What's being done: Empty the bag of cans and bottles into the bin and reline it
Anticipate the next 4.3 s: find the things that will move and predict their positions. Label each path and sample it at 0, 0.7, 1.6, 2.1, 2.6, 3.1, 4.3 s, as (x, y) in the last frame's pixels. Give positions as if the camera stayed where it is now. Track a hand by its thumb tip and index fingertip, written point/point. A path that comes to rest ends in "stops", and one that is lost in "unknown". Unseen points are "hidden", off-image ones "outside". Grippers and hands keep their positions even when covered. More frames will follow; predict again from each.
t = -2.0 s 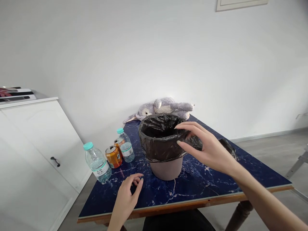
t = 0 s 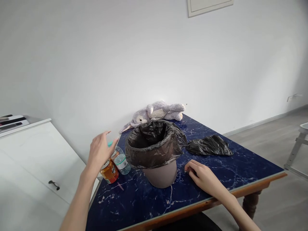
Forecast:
clear plastic bottle with teal cap: (120, 159) (100, 129) (150, 142) stops
orange soda can: (114, 161) (114, 161) (116, 162) (117, 162) (107, 131) (135, 143) (135, 143)
left hand: (117, 138)/(111, 133) (89, 130)/(85, 116) (127, 137)/(130, 130) (118, 152)/(112, 148) (109, 131)/(97, 124) (123, 130)/(113, 117) (113, 156)/(112, 158)

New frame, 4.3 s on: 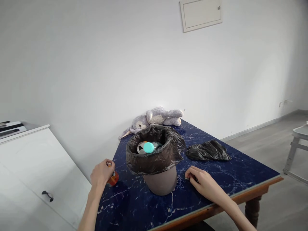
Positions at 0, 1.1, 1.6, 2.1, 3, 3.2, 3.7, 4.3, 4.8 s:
orange soda can: (112, 177) (145, 140) (145, 140) (145, 140) (145, 140) (145, 140) hidden hidden hidden
black plastic bin bag: (154, 156) (154, 156) (154, 156) (155, 157) (154, 162) (157, 178) (154, 162) (146, 154) (141, 154)
left hand: (114, 163)/(112, 165) (127, 152)/(127, 157) (134, 171)/(133, 174) (126, 144)/(129, 145) (83, 180)/(55, 187) (73, 216)/(65, 216) (122, 179)/(126, 163) (111, 145)/(123, 139) (117, 130)/(122, 143)
right hand: (190, 175)/(188, 180) (190, 175)/(188, 180) (187, 178)/(186, 181) (181, 129)/(184, 127) (233, 141)/(242, 138) (223, 165)/(224, 166) (180, 172)/(173, 156) (174, 122)/(169, 122) (144, 129)/(151, 130)

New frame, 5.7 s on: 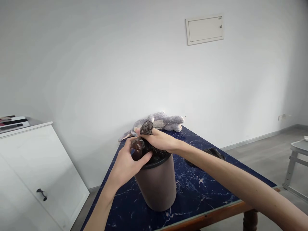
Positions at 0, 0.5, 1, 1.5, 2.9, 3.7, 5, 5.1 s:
black plastic bin bag: (150, 150) (151, 153) (153, 149) (150, 143) (154, 155) (152, 154) (150, 153) (149, 154)
left hand: (149, 154)/(141, 143) (144, 146)/(148, 150) (156, 144)/(158, 139) (135, 129)/(139, 128) (147, 139)/(151, 146) (146, 142)/(151, 140) (148, 133)/(146, 140) (146, 133)/(144, 141)
right hand: (131, 134)/(135, 142) (155, 143)/(154, 149) (150, 128)/(146, 136) (157, 123)/(152, 122) (140, 130)/(153, 150) (150, 141)/(151, 148) (155, 139)/(155, 147) (156, 143)/(157, 150)

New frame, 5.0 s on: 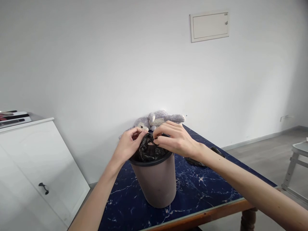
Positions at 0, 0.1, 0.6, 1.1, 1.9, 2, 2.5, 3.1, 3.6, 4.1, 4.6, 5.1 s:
black plastic bin bag: (151, 150) (151, 151) (153, 153) (151, 152) (150, 125) (153, 111) (183, 121) (190, 135) (194, 138) stops
left hand: (150, 130)/(148, 137) (148, 130)/(145, 138) (137, 137)/(134, 144) (121, 152)/(124, 156) (132, 169)/(132, 171) (133, 169)/(133, 170) (134, 170)/(134, 171) (134, 169)/(135, 169) (134, 168)/(135, 168) stops
right hand: (157, 137)/(157, 145) (158, 140)/(158, 148) (174, 151)/(180, 151) (156, 150)/(151, 143) (152, 91)/(150, 90) (161, 81)/(161, 80) (198, 103)/(198, 102) (202, 126)/(203, 126) (212, 132)/(213, 131) (187, 173)/(184, 165) (178, 198)/(180, 164) (170, 202)/(178, 163)

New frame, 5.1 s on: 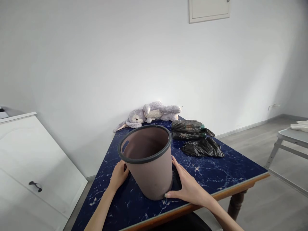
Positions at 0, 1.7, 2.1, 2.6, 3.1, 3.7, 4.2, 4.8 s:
black plastic bin bag: (203, 148) (203, 148) (203, 148) (203, 148) (203, 148) (203, 148) (193, 149) (178, 181)
left hand: (130, 164)/(131, 161) (131, 163)/(132, 158) (131, 165)/(132, 164) (131, 165)/(132, 164) (133, 166)/(134, 164) (143, 202)/(146, 208) (151, 196)/(152, 178) (154, 197)/(159, 188)
right hand: (166, 195)/(174, 156) (168, 196)/(169, 162) (168, 196)/(169, 163) (168, 196)/(169, 162) (167, 196)/(169, 163) (211, 153)/(211, 148) (200, 158)/(199, 151) (185, 228)/(168, 202)

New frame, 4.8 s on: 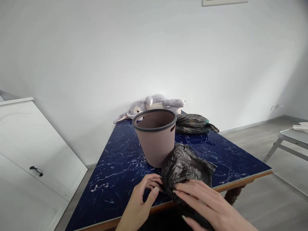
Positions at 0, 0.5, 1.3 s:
black plastic bin bag: (187, 171) (165, 179) (147, 176)
left hand: (157, 186)/(161, 178) (154, 190)/(148, 169) (160, 192)/(155, 179)

